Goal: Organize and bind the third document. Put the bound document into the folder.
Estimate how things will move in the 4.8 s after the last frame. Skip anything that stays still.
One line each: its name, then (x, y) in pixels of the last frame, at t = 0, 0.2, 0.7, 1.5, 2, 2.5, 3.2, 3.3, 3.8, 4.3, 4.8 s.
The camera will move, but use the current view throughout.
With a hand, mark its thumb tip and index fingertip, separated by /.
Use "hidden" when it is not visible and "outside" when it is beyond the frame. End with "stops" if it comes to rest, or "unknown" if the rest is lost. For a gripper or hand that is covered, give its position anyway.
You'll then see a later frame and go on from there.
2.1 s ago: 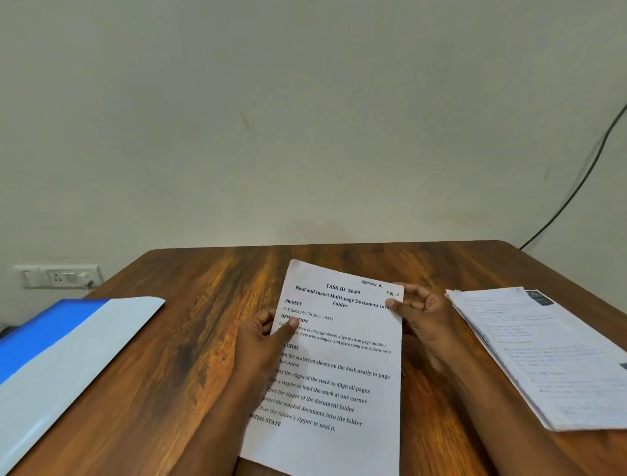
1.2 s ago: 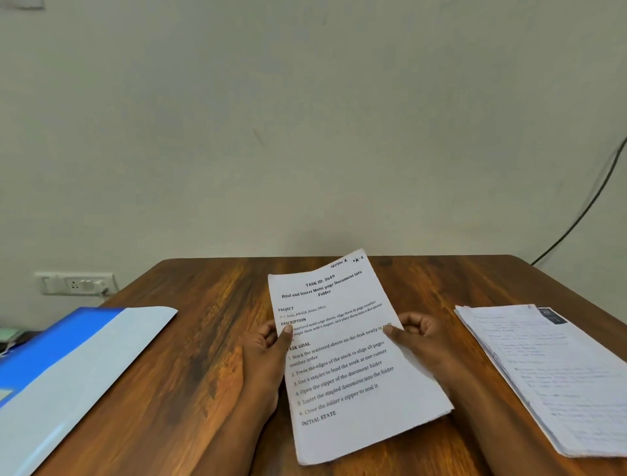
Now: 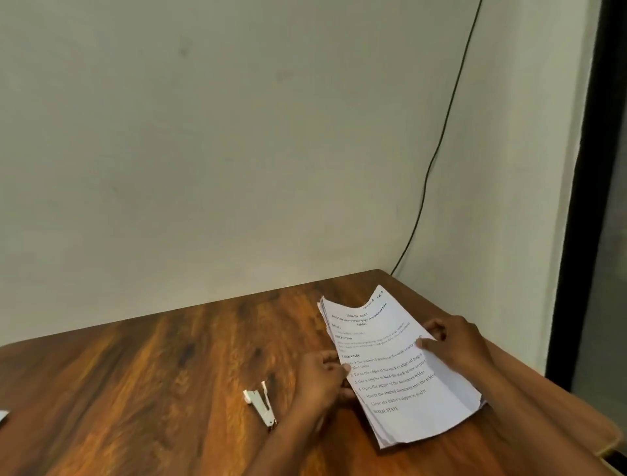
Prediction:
white printed document: (392, 367) (404, 367) (402, 364) (397, 363) (354, 378) stops
blue folder with white flap: (3, 416) (3, 416) (3, 416) (3, 416) (3, 416) (3, 416) outside outside outside (63, 449) (105, 439)
left hand: (346, 367)/(352, 361) (357, 365)/(357, 354) (353, 368)/(352, 358) (357, 366)/(362, 389) (318, 373)/(313, 360) (77, 427)/(44, 405) outside outside outside/(12, 473) outside/(116, 441) outside/(123, 432)
right hand: (416, 345)/(422, 337) (426, 350)/(434, 344) (424, 345)/(434, 341) (428, 351)/(431, 337) (359, 354)/(368, 329) (179, 414)/(199, 384) outside outside (90, 473)/(105, 442) (141, 457)/(155, 409) (185, 459)/(196, 423)

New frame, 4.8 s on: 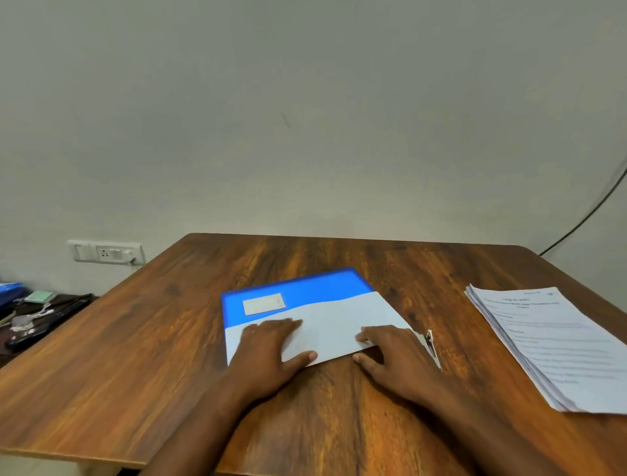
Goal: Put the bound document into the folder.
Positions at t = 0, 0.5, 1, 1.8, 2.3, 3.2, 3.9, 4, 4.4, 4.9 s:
blue folder with white flap: (309, 316) (308, 317) (306, 316) (306, 321) (303, 322) (302, 328) (300, 328) (301, 328) (301, 332) (328, 340)
small white stapler: (430, 346) (427, 343) (469, 331) (486, 339) stops
left hand: (315, 351)/(299, 317) (304, 342)/(275, 316) (305, 341)/(274, 317) (307, 336)/(271, 306) (306, 338)/(260, 319) (307, 338)/(267, 341) (330, 328)/(294, 335) (329, 335)/(285, 339) (331, 318)/(297, 321) (424, 332)/(429, 356)
right hand: (352, 354)/(355, 331) (415, 348)/(434, 339) (461, 337)/(481, 344) (386, 344)/(400, 331) (359, 343)/(377, 333) (358, 341)/(370, 329) (366, 328)/(373, 324) (367, 328)/(373, 324) (370, 324)/(370, 330) (442, 301)/(431, 296)

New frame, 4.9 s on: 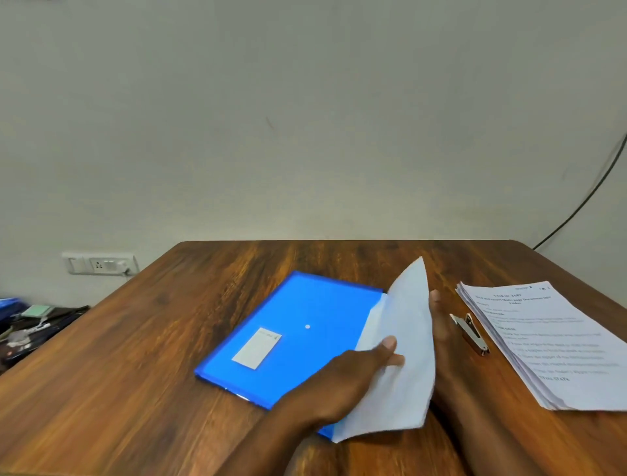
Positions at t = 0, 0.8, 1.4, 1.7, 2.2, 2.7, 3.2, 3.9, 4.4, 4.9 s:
white printed document: (549, 339) (549, 339) (549, 339) (549, 339) (550, 347) (547, 346) (556, 349) (568, 362) (572, 354) (571, 350)
blue folder with white flap: (318, 343) (311, 351) (303, 334) stops
left hand: (401, 334)/(411, 357) (429, 388)/(376, 342) (452, 344)/(438, 317) (498, 325)/(481, 301) (503, 311)/(484, 294) (492, 308)/(473, 286) (491, 312)/(471, 273) (501, 320)/(510, 298) (502, 317)/(514, 297) (509, 314)/(511, 290)
right hand: (426, 300)/(418, 295) (388, 344)/(398, 320) (435, 322)/(435, 309) (518, 306)/(524, 296) (558, 296)/(571, 308) (560, 297)/(566, 296) (559, 307)/(551, 292) (564, 301)/(573, 303) (549, 317)/(565, 310) (556, 307)/(565, 310)

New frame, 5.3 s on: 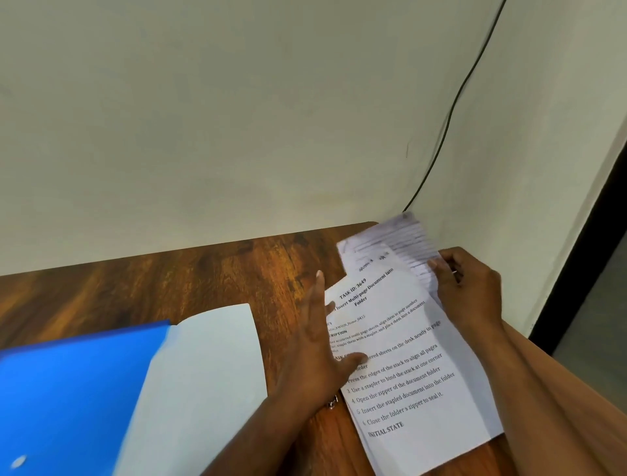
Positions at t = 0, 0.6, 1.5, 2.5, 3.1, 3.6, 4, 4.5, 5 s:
white printed document: (407, 365) (399, 367) (399, 280) hidden (463, 369) (461, 377) (464, 379) (471, 382) (507, 353)
handwritten lined sheets: (402, 250) (492, 229) (398, 373) (397, 373) (398, 382) (398, 381) (398, 382) (391, 369) (405, 350)
paper stack with dark patches: hidden hidden hidden hidden (378, 292) (397, 290) (360, 297) (364, 274) (397, 173)
left hand: (372, 355)/(325, 273) (367, 349)/(324, 312) (331, 318)/(322, 317) (344, 330)/(317, 308) (346, 333)/(320, 306) (345, 332)/(318, 303) (347, 333)/(322, 306) (345, 330)/(320, 301) (332, 315)/(291, 283)
right hand: (436, 262)/(434, 263) (553, 228)/(555, 233) (403, 308)/(407, 317) (403, 294)/(407, 295) (394, 288)/(397, 288) (394, 312)/(409, 310) (371, 313)/(385, 309) (407, 340)/(406, 309) (436, 281)/(439, 259)

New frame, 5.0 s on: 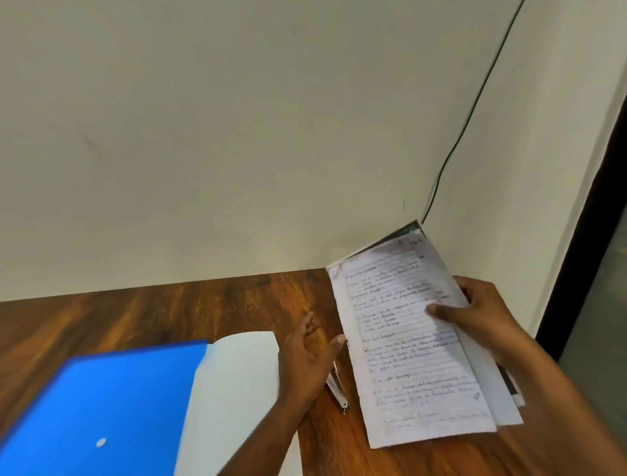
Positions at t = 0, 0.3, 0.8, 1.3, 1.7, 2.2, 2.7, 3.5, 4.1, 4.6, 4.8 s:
white printed document: (475, 358) (450, 288) (434, 321) (439, 341) (433, 339) (422, 330) (395, 277) (402, 299) (383, 287) (396, 309) (400, 308)
handwritten lined sheets: (407, 339) (375, 330) (353, 344) (360, 355) (362, 348) (353, 343) (338, 324) (382, 360) (372, 362) (390, 378) (391, 374)
paper stack with dark patches: (400, 233) (412, 193) (399, 227) (294, 324) (298, 325) hidden hidden hidden hidden hidden hidden
left hand: (350, 332)/(315, 309) (353, 350)/(334, 317) (330, 362)/(305, 348) (340, 375)/(315, 360) (333, 382)/(314, 370) (334, 385)/(317, 365) (370, 380)/(338, 342) (279, 369)/(283, 347) (302, 365)/(300, 348) (331, 393)/(308, 375) (324, 392)/(302, 372)
right hand: (428, 310)/(429, 293) (422, 298)/(417, 271) (392, 331)/(398, 307) (387, 357)/(392, 332) (380, 371)/(388, 349) (379, 387)/(385, 370) (366, 405)/(378, 366) (436, 398)/(435, 375) (433, 401)/(427, 373) (427, 402)/(442, 376) (427, 407)/(444, 375)

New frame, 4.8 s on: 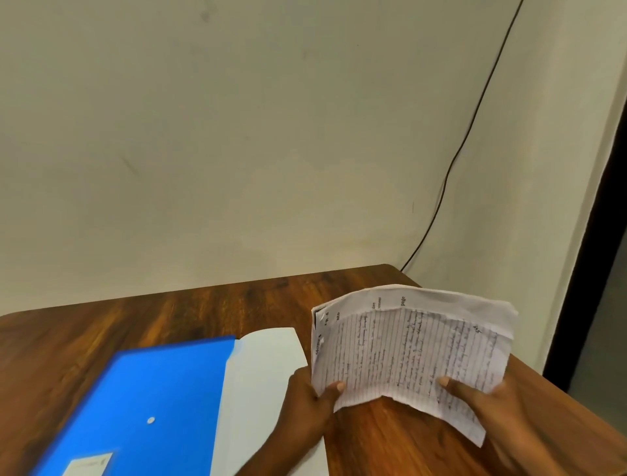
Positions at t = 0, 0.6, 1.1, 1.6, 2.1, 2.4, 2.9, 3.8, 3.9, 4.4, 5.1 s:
white printed document: (409, 299) (414, 315) (416, 350) (397, 344) (337, 358) (333, 364) (327, 354) (273, 414) (272, 414) (266, 412) hidden
handwritten lined sheets: (404, 358) (399, 382) (380, 412) (354, 399) (289, 407) (284, 411) (278, 396) (247, 426) (248, 422) (247, 416) hidden
blue folder with white flap: (186, 408) (186, 408) (186, 408) (186, 408) (137, 449) (127, 452) (137, 454) (150, 447) (152, 447) (153, 441) (144, 441)
left hand: (343, 375)/(323, 359) (314, 396)/(318, 354) (292, 390)/(308, 373) (262, 359)/(261, 335) (235, 408)/(199, 387) (217, 406)/(198, 396) (200, 396)/(202, 349) (241, 395)/(232, 345) (234, 403)/(235, 359) (225, 408)/(221, 420) (227, 408)/(231, 411)
right hand: (438, 387)/(452, 359) (479, 359)/(465, 347) (402, 384)/(381, 370) (382, 375)/(365, 357) (314, 384)/(308, 370) (309, 393)/(308, 377) (302, 382)/(303, 369) (244, 398)/(257, 388) (254, 394)/(264, 392) (265, 404)/(271, 404) (249, 407)/(240, 407)

